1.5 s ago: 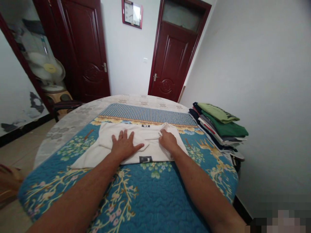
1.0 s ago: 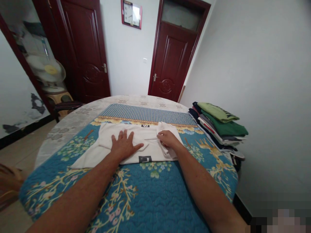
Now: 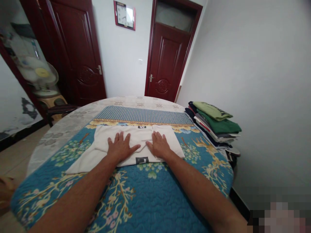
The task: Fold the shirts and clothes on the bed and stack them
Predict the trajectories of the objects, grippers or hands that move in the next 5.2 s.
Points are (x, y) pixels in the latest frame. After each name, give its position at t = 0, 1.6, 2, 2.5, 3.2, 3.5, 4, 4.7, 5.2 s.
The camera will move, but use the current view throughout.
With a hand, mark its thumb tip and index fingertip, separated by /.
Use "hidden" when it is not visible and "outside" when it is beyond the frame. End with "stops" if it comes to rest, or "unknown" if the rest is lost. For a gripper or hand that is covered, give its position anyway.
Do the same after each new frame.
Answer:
white T-shirt with black print: (141, 144) (135, 143) (138, 142) (137, 145) (127, 149) (122, 147) (130, 148) (138, 146) (159, 145)
right hand: (147, 142)/(152, 134) (166, 128)/(169, 126) (172, 140)/(176, 134) (173, 139)/(172, 138) (132, 135)/(134, 130) (129, 141)/(127, 139) (148, 137)/(150, 133) (156, 134)/(156, 129) (181, 137)/(180, 134)

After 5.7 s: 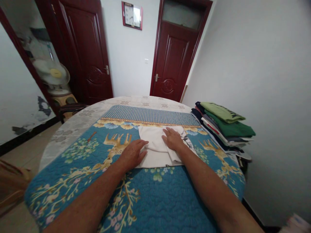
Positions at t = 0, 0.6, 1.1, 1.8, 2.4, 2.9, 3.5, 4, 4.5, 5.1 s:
white T-shirt with black print: (158, 147) (160, 146) (161, 138) (161, 144) (164, 144) (166, 142) (163, 145) (150, 146) (146, 144) (149, 148)
left hand: (146, 151)/(149, 144) (145, 151)/(148, 143) (171, 161)/(176, 147) (172, 173)/(177, 168) (168, 174)/(173, 168) (166, 161)/(167, 161) (146, 137)/(148, 139) (143, 138)/(144, 138) (138, 137)/(140, 130) (147, 144)/(147, 137)
right hand: (164, 136)/(163, 130) (167, 141)/(167, 133) (177, 135)/(180, 130) (177, 130)/(180, 127) (187, 142)/(187, 138) (189, 144)/(189, 145) (182, 133)/(181, 130) (158, 134)/(156, 135) (150, 146)/(153, 137) (148, 133)/(152, 128)

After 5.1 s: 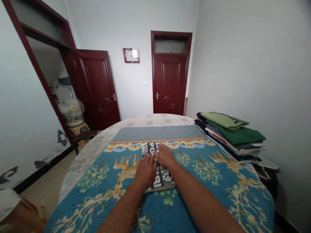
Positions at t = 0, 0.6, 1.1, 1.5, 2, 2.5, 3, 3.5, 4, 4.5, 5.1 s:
left hand: (155, 163)/(155, 155) (154, 164)/(153, 155) (154, 164)/(153, 155) (159, 160)/(162, 152) (166, 149)/(166, 144) (148, 154)/(145, 147) (154, 178)/(151, 164) (137, 176)/(143, 168) (141, 175)/(147, 167) (140, 177)/(146, 169) (140, 172)/(145, 168)
right hand: (155, 151)/(158, 145) (157, 155)/(160, 147) (159, 177)/(162, 161) (159, 182)/(162, 164) (159, 184)/(161, 165) (163, 177)/(163, 163) (171, 168)/(169, 159) (177, 165)/(173, 155) (175, 166)/(168, 157) (174, 167)/(168, 156) (165, 158)/(160, 150)

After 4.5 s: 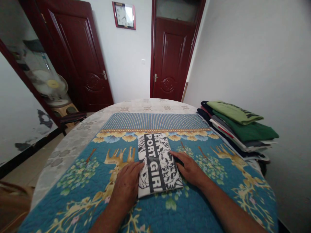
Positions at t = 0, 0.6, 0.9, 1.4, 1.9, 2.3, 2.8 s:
white T-shirt with black print: (157, 162) (156, 164) (154, 163) (153, 162) (159, 163) (162, 166) (165, 156)
left hand: (137, 174)/(144, 165) (137, 170)/(142, 164) (138, 167)/(139, 163) (138, 164)/(141, 160) (145, 158)/(151, 151) (147, 163)/(153, 153) (149, 153)/(154, 156)
right hand: (177, 164)/(169, 152) (165, 152)/(160, 144) (162, 153)/(158, 148) (160, 156)/(156, 150) (167, 157)/(164, 150) (171, 159)/(166, 151) (173, 149)/(170, 139)

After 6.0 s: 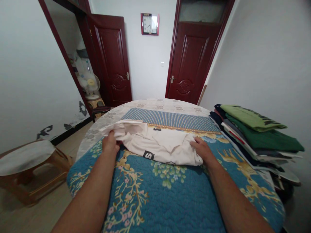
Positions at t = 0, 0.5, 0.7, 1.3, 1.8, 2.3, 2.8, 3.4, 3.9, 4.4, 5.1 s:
white T-shirt with black print: (155, 143) (155, 145) (157, 148) (156, 149) (157, 150) (156, 148) (163, 148) (160, 150) (156, 154) (158, 173) (172, 160)
left hand: (116, 130)/(117, 129) (134, 137)/(130, 134) (132, 134)/(129, 127) (140, 136)/(137, 127) (137, 136)/(135, 126) (140, 139)/(139, 142) (137, 136)/(136, 134) (143, 136)/(142, 137) (151, 144)/(149, 132) (159, 171)/(170, 169) (164, 154)/(165, 137)
right hand: (191, 143)/(189, 143) (188, 154)/(185, 152) (191, 162)/(185, 160) (170, 163)/(166, 148) (182, 141)/(180, 143) (166, 155)/(166, 159) unknown

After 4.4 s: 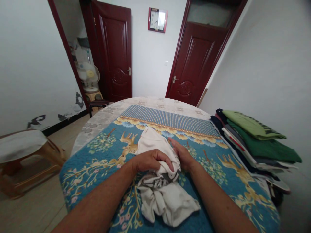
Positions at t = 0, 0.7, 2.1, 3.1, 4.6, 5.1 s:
white T-shirt with black print: (159, 175) (173, 162) (158, 146) (164, 146) (165, 146) (162, 164)
left hand: (161, 172)/(173, 171) (167, 156)/(167, 137) (139, 140)/(135, 131) (141, 138)/(134, 128) (141, 141)/(142, 140) (126, 147)/(130, 150)
right hand: (169, 143)/(164, 140) (203, 140)/(206, 135) (199, 143)/(199, 135) (224, 143)/(223, 139) (200, 139)/(198, 140) (196, 137)/(197, 139)

